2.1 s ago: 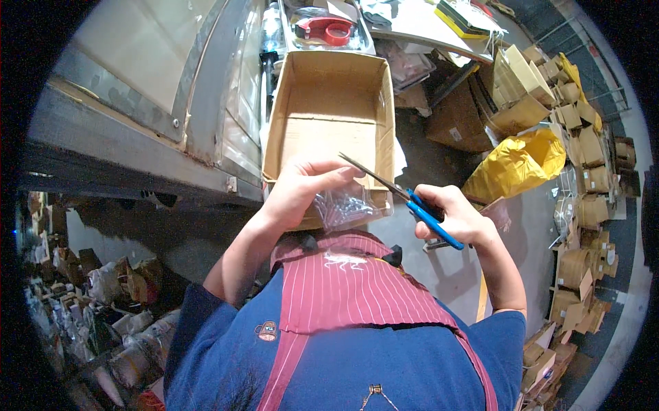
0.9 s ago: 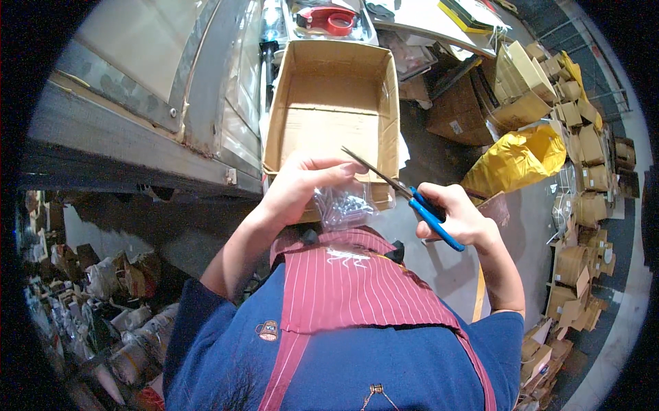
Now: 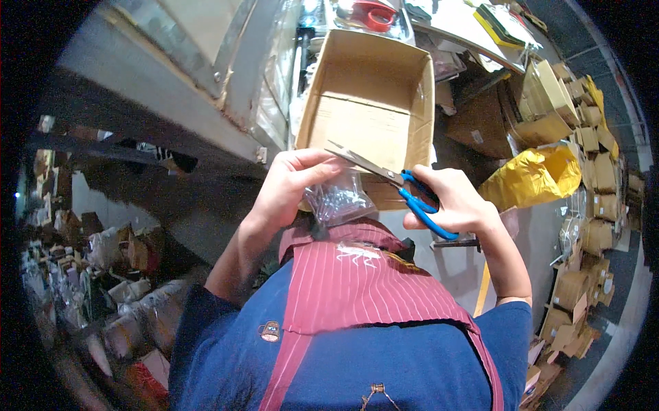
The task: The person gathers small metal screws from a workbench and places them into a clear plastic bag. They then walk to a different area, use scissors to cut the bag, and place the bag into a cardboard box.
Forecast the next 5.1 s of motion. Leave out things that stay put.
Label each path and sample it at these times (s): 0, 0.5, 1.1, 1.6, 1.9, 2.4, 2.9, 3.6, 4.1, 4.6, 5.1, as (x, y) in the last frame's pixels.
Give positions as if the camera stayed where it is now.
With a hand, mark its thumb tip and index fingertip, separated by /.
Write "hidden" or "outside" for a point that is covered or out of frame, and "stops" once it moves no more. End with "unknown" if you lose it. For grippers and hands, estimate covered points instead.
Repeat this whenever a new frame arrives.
blue-handled scissors: (398, 183) (406, 201) (415, 214) (419, 180) (379, 104) (367, 101) stops
clear plastic bag of screws: (339, 198) (339, 219) (351, 226) (350, 223) (353, 210) (365, 216) (374, 239) (378, 243) stops
left hand: (336, 168)/(345, 163) (344, 192)/(355, 180) (357, 196)/(370, 194) (359, 189)/(371, 184) (354, 186)/(363, 172) (359, 216)/(369, 188) (364, 232)/(368, 220) (365, 239)/(367, 217) (373, 241)/(370, 216) (364, 241)/(366, 231) (377, 237)/(363, 237)
right hand: (403, 223)/(423, 190) (413, 256)/(426, 201) (417, 267)/(439, 220) (418, 220)/(438, 192) (389, 135)/(407, 123) (378, 217)/(380, 186) (387, 235)/(385, 202) (382, 227)/(381, 225) (381, 233)/(376, 229) (385, 231)/(380, 230) (383, 228)/(380, 229)

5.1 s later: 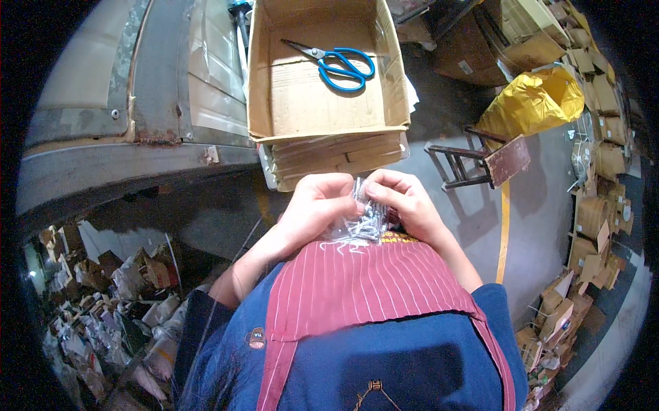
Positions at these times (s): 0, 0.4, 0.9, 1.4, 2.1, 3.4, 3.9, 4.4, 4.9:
clear plastic bag of screws: (367, 215) (369, 212) (380, 209) (336, 185) (364, 185) outside outside outside hidden
small metal screw: hidden hidden (378, 166) (414, 149) hidden hidden outside outside hidden
left hand: (363, 206)/(346, 211) (360, 202)/(352, 198) (372, 228)/(367, 224) (313, 155)/(320, 164) (374, 106)/(379, 133) outside outside outside (375, 57)/(390, 57)
right hand: (369, 193)/(366, 195) (371, 192)/(367, 183) (390, 154)/(385, 163) (429, 142)/(414, 134) (404, 104)/(382, 96) outside outside outside outside

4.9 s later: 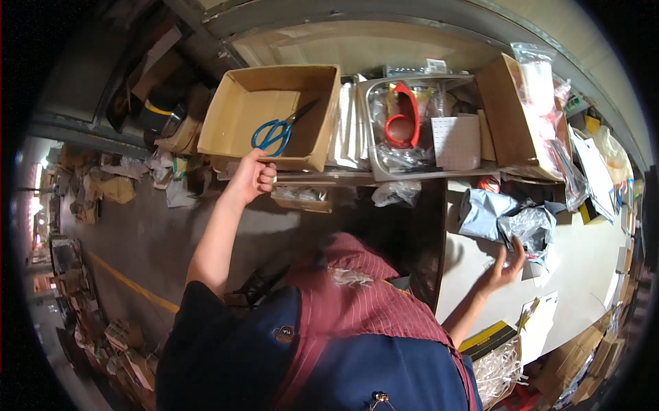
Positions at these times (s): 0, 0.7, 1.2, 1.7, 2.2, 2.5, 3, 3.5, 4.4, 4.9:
blue-handled scissors: (286, 123) (171, 149) (188, 148) (265, 119) (285, 114) (287, 114) (286, 115) (286, 115) hidden hidden
clear plastic bag of screws: hidden hidden hidden (498, 272) (498, 272) (498, 272) (498, 272) (498, 272) (372, 331) (253, 333)
shallow open cardboard box: (273, 116) (161, 154) (180, 153) (256, 115) (276, 114) (278, 112) (281, 102) stops
red tape dispenser: (403, 116) (410, 114) (442, 81) (410, 100) (446, 65) (430, 83) stops
metal tray of packing supplies: (425, 125) (425, 125) (425, 125) (423, 120) (439, 107) (421, 116) (423, 121) stops
left hand: (266, 151)/(269, 166) (157, 203)/(169, 208) (172, 197)/(184, 211) (236, 149)/(243, 161) (266, 134)/(272, 152) (264, 137)/(276, 161) (322, 211)/(329, 209) (363, 225)/(371, 226) (370, 316)/(378, 311) (265, 318)/(270, 317)
right hand: (502, 247)/(516, 239) (417, 144)/(416, 135) (446, 113)/(447, 98) (391, 171)/(374, 164) (419, 129)/(390, 104) (379, 152)/(361, 133) (424, 238)/(421, 224) (500, 288)/(501, 289) (372, 334)/(376, 330) (258, 315)/(266, 316)

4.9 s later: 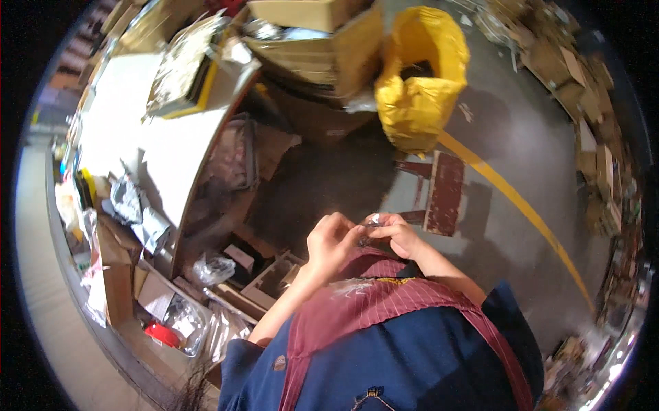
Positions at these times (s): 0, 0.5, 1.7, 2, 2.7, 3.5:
clear plastic bag of screws: (369, 227) (543, 269) (530, 26) outside outside outside
left hand: (357, 229)/(348, 230) (524, 275)/(521, 271) (524, 37)/(522, 37) (481, 6)/(477, 6) outside outside
right hand: (372, 232)/(363, 225) (525, 272)/(525, 257) (525, 30)/(525, 30) outside outside outside

